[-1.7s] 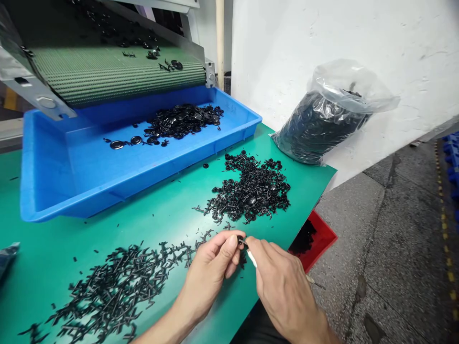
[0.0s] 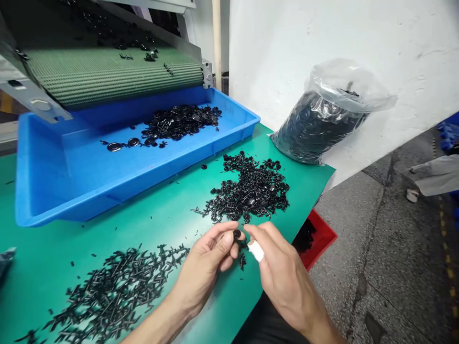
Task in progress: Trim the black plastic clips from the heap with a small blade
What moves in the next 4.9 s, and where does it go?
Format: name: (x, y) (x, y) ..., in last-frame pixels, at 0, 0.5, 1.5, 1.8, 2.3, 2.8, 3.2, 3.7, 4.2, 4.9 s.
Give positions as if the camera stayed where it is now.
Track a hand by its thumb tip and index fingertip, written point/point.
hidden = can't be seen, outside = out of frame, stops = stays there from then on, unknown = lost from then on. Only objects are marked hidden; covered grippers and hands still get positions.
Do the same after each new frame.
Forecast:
small thin trimming blade: (247, 236) (248, 245) (248, 216) (244, 218) (246, 239) (242, 244) (240, 247) (259, 213) (243, 230) (237, 237)
black plastic clip: hidden hidden hidden (242, 222) (234, 232) (234, 234) (235, 236) hidden hidden hidden
black plastic clip: hidden hidden hidden hidden hidden hidden hidden hidden (239, 230) (237, 241)
left hand: (236, 231)/(241, 227) (238, 235)/(243, 231) (225, 223)/(231, 231) (230, 224)/(236, 224) (232, 229)/(235, 226) (232, 230)/(235, 229) (239, 239)/(236, 232) (225, 227)/(230, 228) (231, 225)/(238, 228) (234, 231)/(238, 242)
right hand: (265, 251)/(239, 229) (259, 248)/(244, 242) (259, 221)/(248, 214) (253, 227)/(244, 224) (261, 249)/(238, 227) (254, 250)/(239, 242) (251, 250)/(240, 250) (268, 221)/(256, 215) (256, 237)/(238, 241) (253, 241)/(228, 231)

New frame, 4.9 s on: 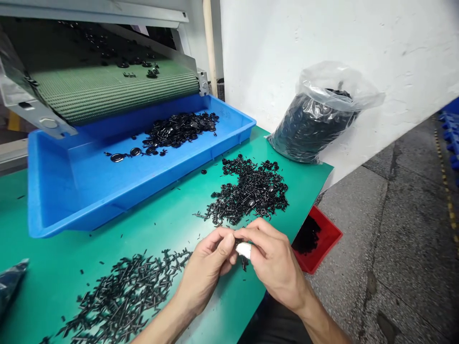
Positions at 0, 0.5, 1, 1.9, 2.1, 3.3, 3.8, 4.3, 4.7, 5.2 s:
small thin trimming blade: (237, 238) (241, 234) (253, 242) (242, 236) (249, 226) (292, 262) (283, 256) (276, 254) (279, 257) (273, 246)
black plastic clip: (237, 242) (240, 240) (239, 236) (237, 236) (226, 230) hidden hidden hidden hidden hidden
left hand: (234, 233)/(239, 243) (240, 239)/(245, 247) (239, 236)/(242, 230) (238, 238)/(240, 234) (227, 228)/(233, 225) outside unknown
right hand: (253, 241)/(229, 233) (256, 243)/(234, 240) (264, 247)/(248, 236) (260, 244)/(256, 253) (265, 236)/(255, 239) (243, 241)/(229, 231) (242, 237)/(234, 229) (239, 240)/(225, 226) (240, 239)/(226, 224) (234, 239)/(225, 237)

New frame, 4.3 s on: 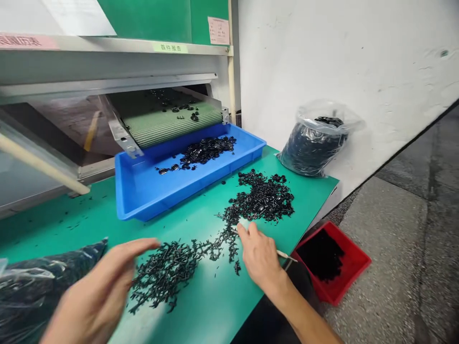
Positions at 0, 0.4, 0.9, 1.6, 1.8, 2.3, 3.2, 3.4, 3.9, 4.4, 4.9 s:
small thin trimming blade: (280, 253) (283, 255) (278, 246) (276, 256) (275, 256) (277, 261) (227, 270) (224, 273) (223, 273) (219, 274) (231, 255)
black plastic clip: hidden hidden hidden hidden hidden (199, 247) (214, 270) (212, 270) stops
right hand: (248, 238)/(237, 227) (249, 238)/(238, 224) (245, 237)/(237, 236) (240, 245)/(232, 243) (240, 239)/(235, 237) (244, 241)/(234, 230) (243, 272)/(227, 269) (238, 273)/(223, 273) (234, 275)/(222, 271) (227, 277)/(220, 269) (243, 261)/(238, 273)

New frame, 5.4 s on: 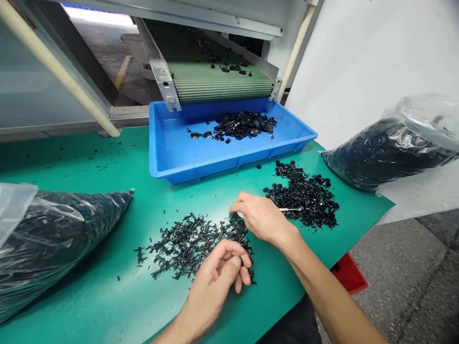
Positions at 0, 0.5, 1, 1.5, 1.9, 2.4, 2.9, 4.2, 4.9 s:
small thin trimming blade: (283, 209) (240, 228) (245, 238) (253, 258) (251, 260) (251, 261) (250, 257) (261, 249) (258, 257)
black plastic clip: hidden (238, 236) (243, 248) (243, 248) (241, 249) (244, 255) (246, 255) hidden hidden
left hand: (241, 253)/(247, 261) (236, 243)/(241, 238) (242, 250)/(244, 238) (245, 253)/(239, 245) (243, 254)/(240, 242) (247, 257)/(243, 251) (250, 257)/(249, 253) (254, 246)/(258, 244) (257, 253)/(254, 246)
right hand: (245, 210)/(231, 216) (252, 233)/(239, 240) (264, 247)/(240, 245) (270, 270)/(252, 263) (269, 271)/(250, 257) (268, 270)/(249, 262) (265, 269)/(259, 282) (276, 261)/(255, 242) (270, 268)/(259, 269)

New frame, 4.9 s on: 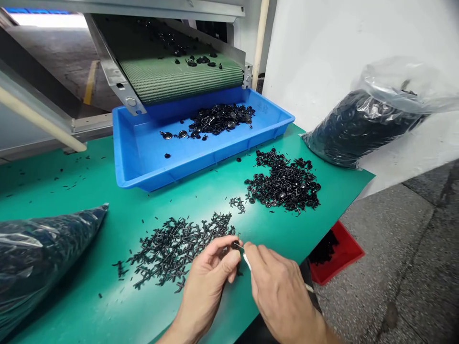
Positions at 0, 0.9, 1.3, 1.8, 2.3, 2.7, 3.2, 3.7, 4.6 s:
small thin trimming blade: (242, 250) (301, 224) (250, 233) (251, 241) (246, 250) (244, 248) (270, 212) (275, 201) (271, 229)
left hand: (237, 248)/(238, 241) (225, 238)/(233, 248) (234, 247)/(236, 238) (229, 240)/(235, 237) (232, 243)/(238, 238) (235, 246)/(235, 239) (231, 240)/(232, 234) (232, 241)/(236, 246) (255, 231)/(261, 229)
right hand: (255, 259)/(244, 262) (262, 205)/(253, 206) (245, 246)/(242, 249) (263, 260)/(240, 250) (259, 259)/(243, 255) (255, 260)/(244, 261) (279, 224)/(266, 222) (285, 209)/(271, 205) (272, 240)/(255, 236)

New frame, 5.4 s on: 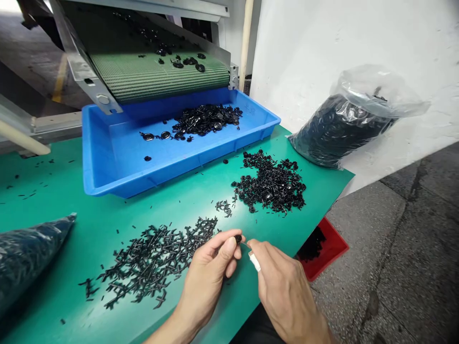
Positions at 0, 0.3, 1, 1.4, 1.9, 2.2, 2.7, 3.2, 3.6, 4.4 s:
small thin trimming blade: (248, 247) (245, 246) (259, 206) (249, 224) (258, 241) (247, 245) (249, 228) (298, 235) (253, 221) (249, 237)
black plastic clip: hidden hidden hidden (244, 229) (238, 236) (239, 238) (229, 235) hidden hidden hidden
black plastic clip: hidden hidden hidden hidden hidden hidden hidden hidden (248, 227) (241, 239)
left hand: (236, 237)/(241, 232) (239, 241)/(243, 234) (232, 232)/(236, 233) (230, 228)/(237, 241) (239, 238)/(241, 232) (241, 241)/(241, 235) (235, 234)/(236, 234) (232, 233)/(241, 235) (236, 229)/(242, 242) (240, 234)/(245, 247)
right hand: (263, 256)/(246, 253) (258, 252)/(243, 252) (267, 219)/(256, 211) (260, 231)/(239, 226) (267, 251)/(249, 239) (260, 255)/(245, 252) (263, 243)/(251, 248) (259, 209)/(248, 205) (265, 233)/(249, 219) (261, 244)/(238, 238)

